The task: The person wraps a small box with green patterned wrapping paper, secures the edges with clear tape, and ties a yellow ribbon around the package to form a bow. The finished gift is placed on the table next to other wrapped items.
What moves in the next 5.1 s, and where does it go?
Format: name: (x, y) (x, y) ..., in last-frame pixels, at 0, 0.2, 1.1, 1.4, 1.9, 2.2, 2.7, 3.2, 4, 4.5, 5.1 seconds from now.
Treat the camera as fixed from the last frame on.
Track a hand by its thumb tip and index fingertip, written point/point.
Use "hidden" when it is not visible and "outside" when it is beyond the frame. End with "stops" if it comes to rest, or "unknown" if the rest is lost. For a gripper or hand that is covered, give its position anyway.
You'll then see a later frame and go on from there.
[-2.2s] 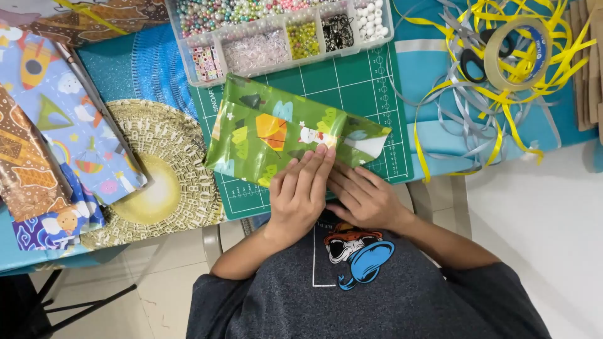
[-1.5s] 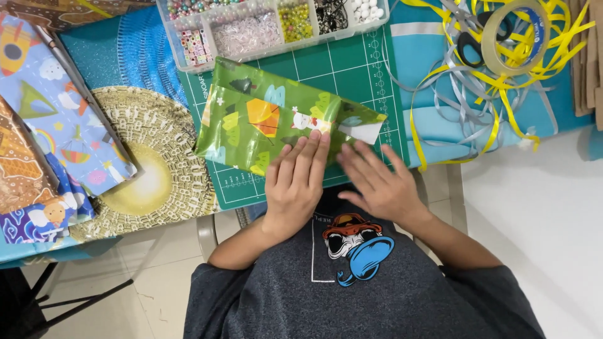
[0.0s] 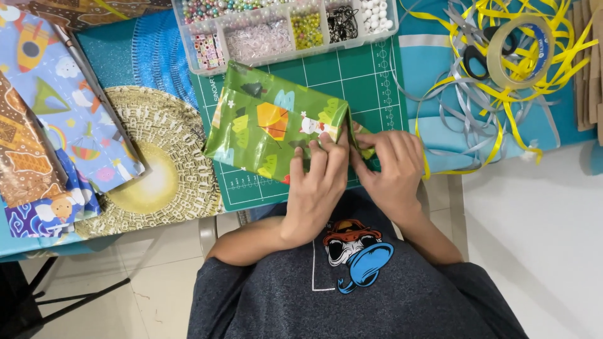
left hand: (326, 152)/(341, 133) (330, 147)/(346, 129) (314, 170)/(316, 155) (311, 173)/(316, 146) (319, 158)/(322, 157) (306, 151)/(311, 150) (314, 160)/(311, 149) (311, 159)/(307, 153) (308, 159)/(310, 152) (314, 159)/(313, 150) (302, 173)/(316, 155)
right hand: (352, 141)/(359, 139) (359, 137)/(365, 132) (337, 158)/(346, 160) (341, 155)/(346, 157) (335, 171)/(331, 165) (317, 173)/(323, 175) (324, 171)/(331, 173) (333, 153)/(348, 146) (344, 205)/(348, 164) (313, 192)/(323, 159) (326, 189)/(320, 174)

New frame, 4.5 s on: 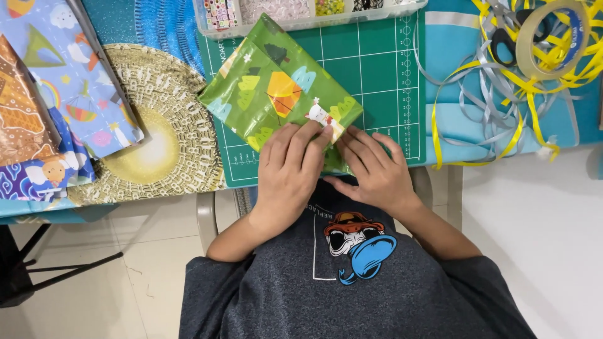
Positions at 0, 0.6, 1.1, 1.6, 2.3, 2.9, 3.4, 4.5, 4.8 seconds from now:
left hand: (326, 140)/(327, 130) (315, 153)/(330, 135) (315, 153)/(326, 135) (316, 149)/(318, 141) (316, 146)/(317, 138) (317, 149)/(316, 139) (321, 148)/(318, 138) (315, 157)/(321, 139) (316, 157)/(323, 139)
right hand: (321, 175)/(335, 141) (336, 172)/(331, 156) (339, 182)/(334, 161) (347, 172)/(360, 171) (336, 182)/(339, 149) (358, 170)/(357, 166) (355, 180)/(350, 168) (337, 150)/(339, 151) (333, 143)/(336, 125)

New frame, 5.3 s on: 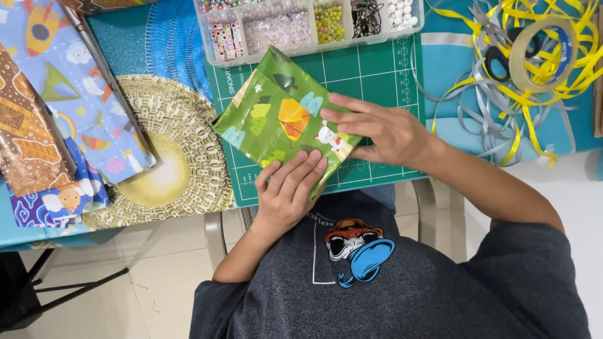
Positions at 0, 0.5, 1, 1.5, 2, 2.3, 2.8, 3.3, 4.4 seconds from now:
box wrapped in green patterned paper: (290, 121) (292, 120) (290, 122) (300, 128) (300, 121) stops
roll of clear tape: (543, 54) (543, 54) (543, 54) (540, 61) (373, 181) (377, 192) (384, 199) (386, 210) (362, 233)
left hand: (322, 172)/(325, 160) (328, 170)/(328, 159) (338, 164)/(333, 159) (376, 230)/(343, 140) (390, 242)/(373, 132) (399, 235)/(394, 149) (402, 249)/(397, 150) (410, 241)/(397, 144) (403, 202)/(418, 173)
right hand: (336, 149)/(339, 129) (330, 163)/(338, 128) (453, 80)/(480, 65) (507, 100)/(572, 102) (390, 215)/(416, 192) (415, 242)/(405, 159) (393, 159)/(398, 149) (386, 193)/(394, 182) (428, 153)/(415, 157)

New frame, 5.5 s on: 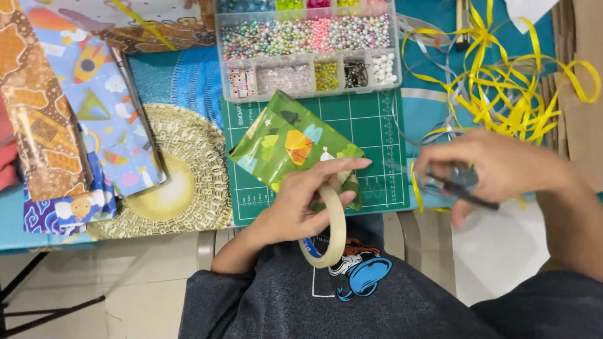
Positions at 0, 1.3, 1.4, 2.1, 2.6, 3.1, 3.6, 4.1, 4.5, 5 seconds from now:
roll of clear tape: (322, 226) (327, 226) (325, 224) (337, 194) (490, 90) (502, 91) stops
black-handled scissors: (450, 186) (414, 203) (424, 197) (476, 103) stops
piece of clear tape: hidden (348, 174) (344, 171) (299, 154) (332, 166) (375, 182) (413, 209) (362, 212) (360, 216) (358, 208)
left hand: (354, 195)/(363, 164) (356, 197)/(363, 160) (353, 194)/(355, 156) (335, 174)/(304, 134) (339, 191)/(335, 154) (351, 191)/(376, 175) (343, 202)/(330, 164) (334, 183)/(347, 169) (331, 185)/(344, 173) (331, 191)/(339, 172)
right hand: (452, 233)/(427, 188) (420, 254)/(392, 205) (435, 255)/(403, 196) (451, 147)/(440, 118) (484, 119)/(490, 111) (375, 194)/(367, 171) (410, 237)/(409, 234) (358, 211)/(350, 217) (364, 217)/(350, 222) (353, 215)/(352, 214)

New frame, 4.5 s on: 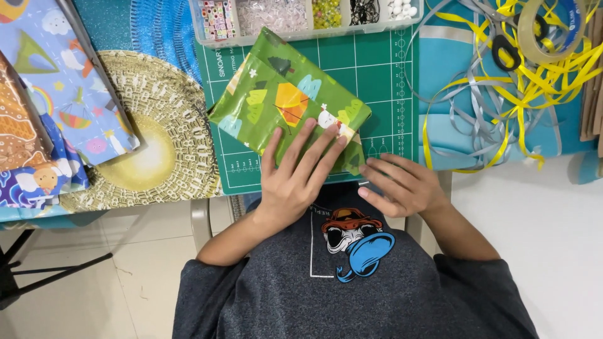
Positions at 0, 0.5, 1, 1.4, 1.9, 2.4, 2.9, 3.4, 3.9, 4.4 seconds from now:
piece of clear tape: (366, 184) (364, 176) (361, 178) (379, 153) (364, 151) (353, 147) (352, 142) (353, 140) (346, 130) (341, 127)
left hand: (332, 150)/(348, 135) (332, 157)/(342, 134) (324, 160)/(336, 147) (323, 152)/(333, 149) (324, 151)/(331, 150) (320, 152)/(328, 149) (322, 152)/(329, 150) (326, 165)/(344, 160) (331, 159)/(339, 159) (334, 165)/(340, 158)
right hand: (370, 184)/(353, 192) (357, 184)/(356, 184) (356, 184)/(354, 194) (344, 164)/(380, 167) (348, 166)/(357, 166) (340, 161)/(348, 158) (341, 154)/(347, 152) (344, 153)/(349, 154) (335, 145)/(338, 143) (328, 140)/(333, 100)

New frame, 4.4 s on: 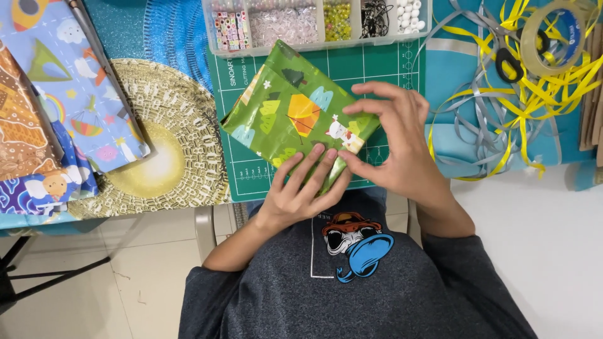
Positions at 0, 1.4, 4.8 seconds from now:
box wrapped in green patterned paper: (301, 113) (327, 129) (324, 122)
yellow ribbon: (546, 85) (546, 85) (370, 85)
left hand: (345, 175)/(351, 168) (293, 171)/(260, 114) (113, 91)/(114, 108)
right hand: (339, 150)/(346, 112) (355, 165)/(364, 170) (601, 54)/outside

